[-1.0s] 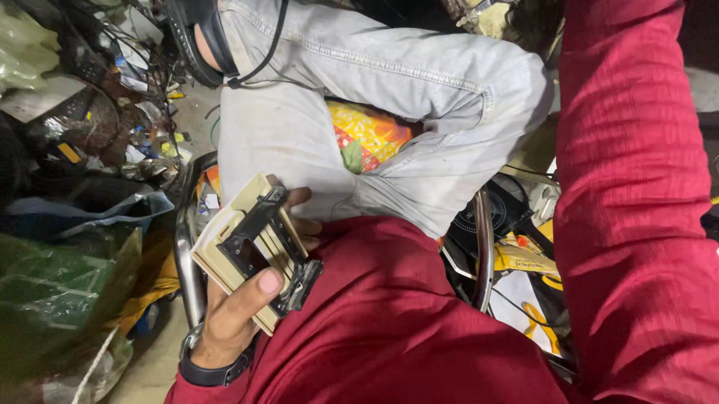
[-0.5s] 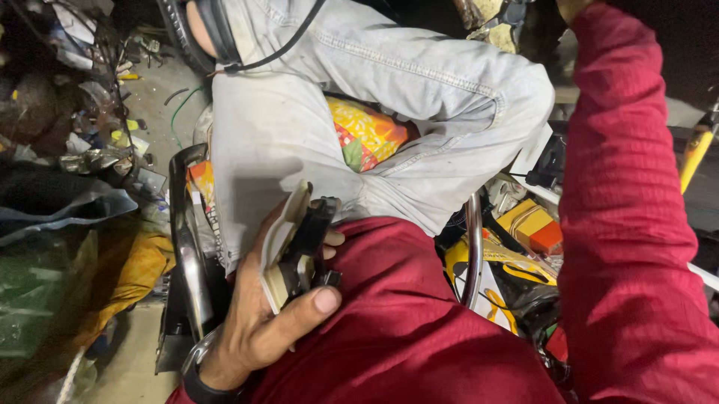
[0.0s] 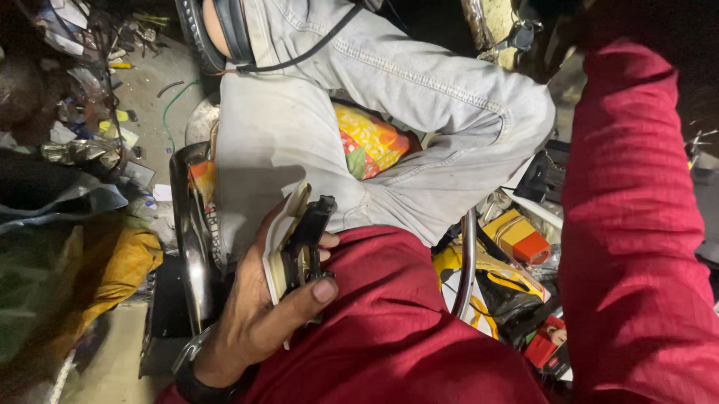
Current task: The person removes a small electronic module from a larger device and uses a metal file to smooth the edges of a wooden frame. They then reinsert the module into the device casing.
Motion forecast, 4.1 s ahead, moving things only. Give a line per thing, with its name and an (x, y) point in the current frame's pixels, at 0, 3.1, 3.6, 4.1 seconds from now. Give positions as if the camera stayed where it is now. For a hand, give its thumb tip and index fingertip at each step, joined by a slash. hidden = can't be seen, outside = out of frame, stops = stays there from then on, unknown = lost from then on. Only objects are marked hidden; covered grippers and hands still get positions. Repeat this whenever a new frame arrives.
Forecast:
cream and black cassette door frame: (299, 247) (293, 240) (609, 218) outside
left hand: (324, 289)/(304, 199) (249, 227)/(305, 201) (651, 293)/(642, 130) unknown

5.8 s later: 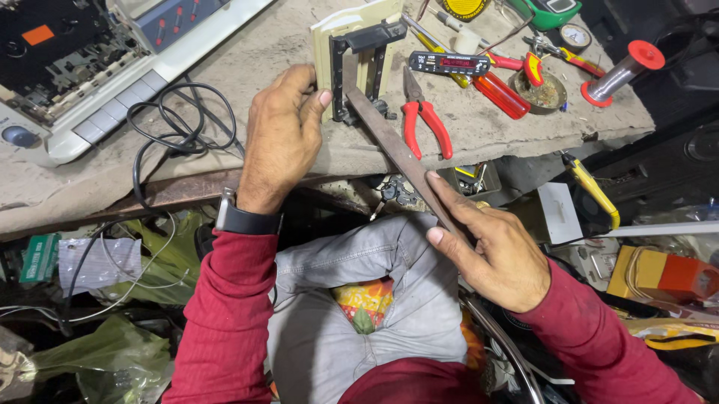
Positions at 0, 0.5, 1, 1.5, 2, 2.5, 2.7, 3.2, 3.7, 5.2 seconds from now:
cream and black cassette door frame: (357, 61) (354, 60) (353, 80) (372, 85) (393, 107) (401, 107) (391, 105) (390, 97) (314, 87) (358, 51)
flat metal file: (404, 159) (399, 153) (407, 150) (418, 137) (434, 152) (435, 143) (425, 129) (433, 153) (429, 183) (375, 100)
left hand: (327, 92)/(323, 81) (327, 93)/(323, 77) (422, 6)/(379, 14) (439, 75)/(424, 36) (447, 76)/(459, 45) (455, 70)/(462, 50) (450, 79)/(454, 54) (434, 87)/(431, 55) (349, 68)/(346, 47) (386, 37)/outside
right hand: (433, 238)/(432, 172) (442, 220)/(428, 172) (457, 210)/(436, 170) (482, 220)/(450, 160) (502, 237)/(475, 179) (495, 223)/(463, 153) (472, 207)/(449, 141) (473, 217)/(466, 162) (478, 257)/(468, 217) (406, 143)/(382, 87)

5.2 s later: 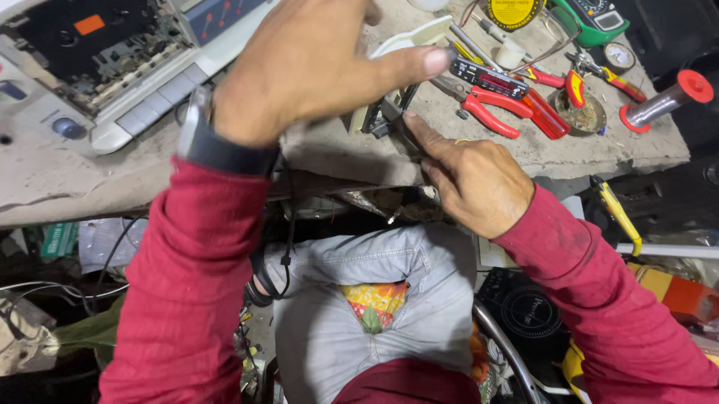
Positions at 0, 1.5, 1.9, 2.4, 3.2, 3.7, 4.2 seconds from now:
cream and black cassette door frame: (393, 81) (373, 87) (432, 141) (431, 95) (418, 60) (393, 69) (407, 75)
flat metal file: (404, 127) (392, 130) (454, 180) (443, 154) (443, 156) (442, 136) (444, 148)
left hand: (425, 72)/(375, 9) (480, 58)/(437, 50) (494, 97)/(500, 77) (479, 62)/(488, 40) (442, 89)/(472, 46) (442, 51)/(450, 44) (451, 57)/(448, 54)
right hand: (432, 172)/(412, 114) (421, 174)/(405, 109) (488, 244)/(479, 176) (494, 238)/(480, 171) (507, 238)/(480, 168) (496, 213)/(470, 146) (482, 206)/(454, 141)

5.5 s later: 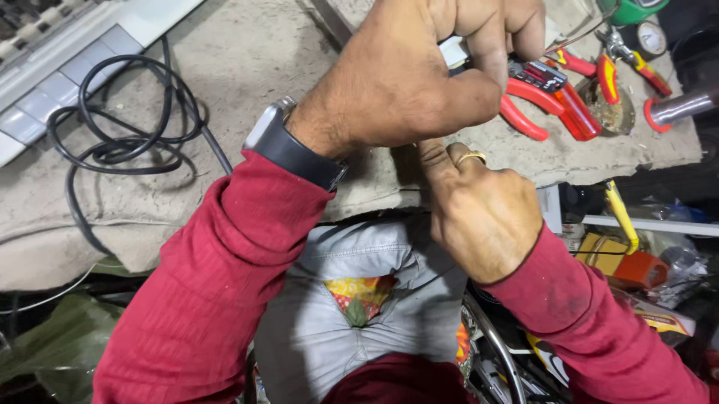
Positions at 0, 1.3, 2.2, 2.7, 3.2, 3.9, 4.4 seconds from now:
cream and black cassette door frame: (452, 56) (482, 60) (480, 71) (497, 60) (464, 54) (399, 125) (398, 119)
flat metal file: hidden (451, 161) (457, 184) (468, 190) (438, 151) (443, 167) (451, 157)
left hand: (496, 91)/(491, 90) (516, 97)/(513, 95) (500, 105)/(508, 103) (502, 107)/(501, 99) (488, 58)/(515, 57) (475, 57)/(490, 53) (469, 47)/(483, 39)
right hand: (462, 199)/(441, 131) (487, 232)/(475, 163) (501, 260)/(486, 183) (502, 261)/(493, 194) (475, 231)/(464, 158) (497, 245)/(481, 173) (493, 228)/(467, 151)

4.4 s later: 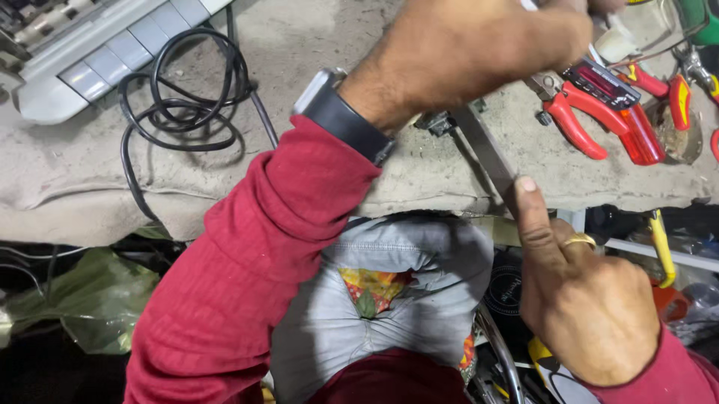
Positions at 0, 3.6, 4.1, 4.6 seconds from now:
cream and black cassette door frame: (447, 114) hidden hidden (432, 61)
flat metal file: (490, 159) (461, 116) (463, 144) (469, 131)
left hand: (540, 43)/(559, 36) (512, 48)/(531, 54) (505, 51)/(520, 52) (491, 7)/(480, 11)
right hand: (525, 237)/(511, 155) (503, 215)/(494, 136) (512, 238)/(502, 158) (520, 239)/(519, 163)

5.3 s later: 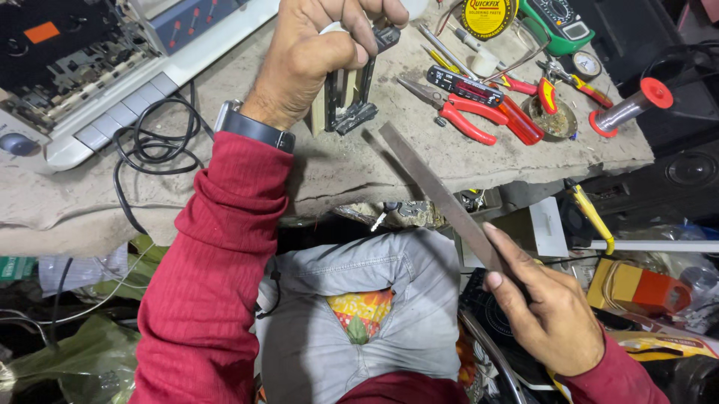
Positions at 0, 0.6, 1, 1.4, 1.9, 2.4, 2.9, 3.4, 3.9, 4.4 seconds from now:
cream and black cassette door frame: (346, 84) (364, 107) (380, 114) (389, 102) (389, 104) (395, 102) (398, 106) (394, 113) (379, 111) (379, 116)
flat metal file: (443, 199) (412, 185) (408, 192) (409, 189) (405, 188) (402, 172) (406, 189) (404, 172) (367, 143) (361, 145)
left hand: (352, 54)/(369, 53) (368, 81)/(383, 77) (386, 87)/(392, 86) (397, 81)/(397, 82) (400, 78)/(399, 84) (405, 82)/(399, 84) (400, 89)/(395, 90) (396, 88)/(391, 95) (394, 81)/(390, 91) (387, 90)/(383, 91)
right hand: (494, 281)/(494, 226) (473, 264)/(460, 206) (461, 279)/(444, 209) (479, 284)/(452, 214) (477, 288)/(443, 217) (459, 259)/(432, 190) (462, 274)/(440, 204) (437, 229)/(415, 174) (408, 203)/(384, 158) (398, 210)/(373, 154)

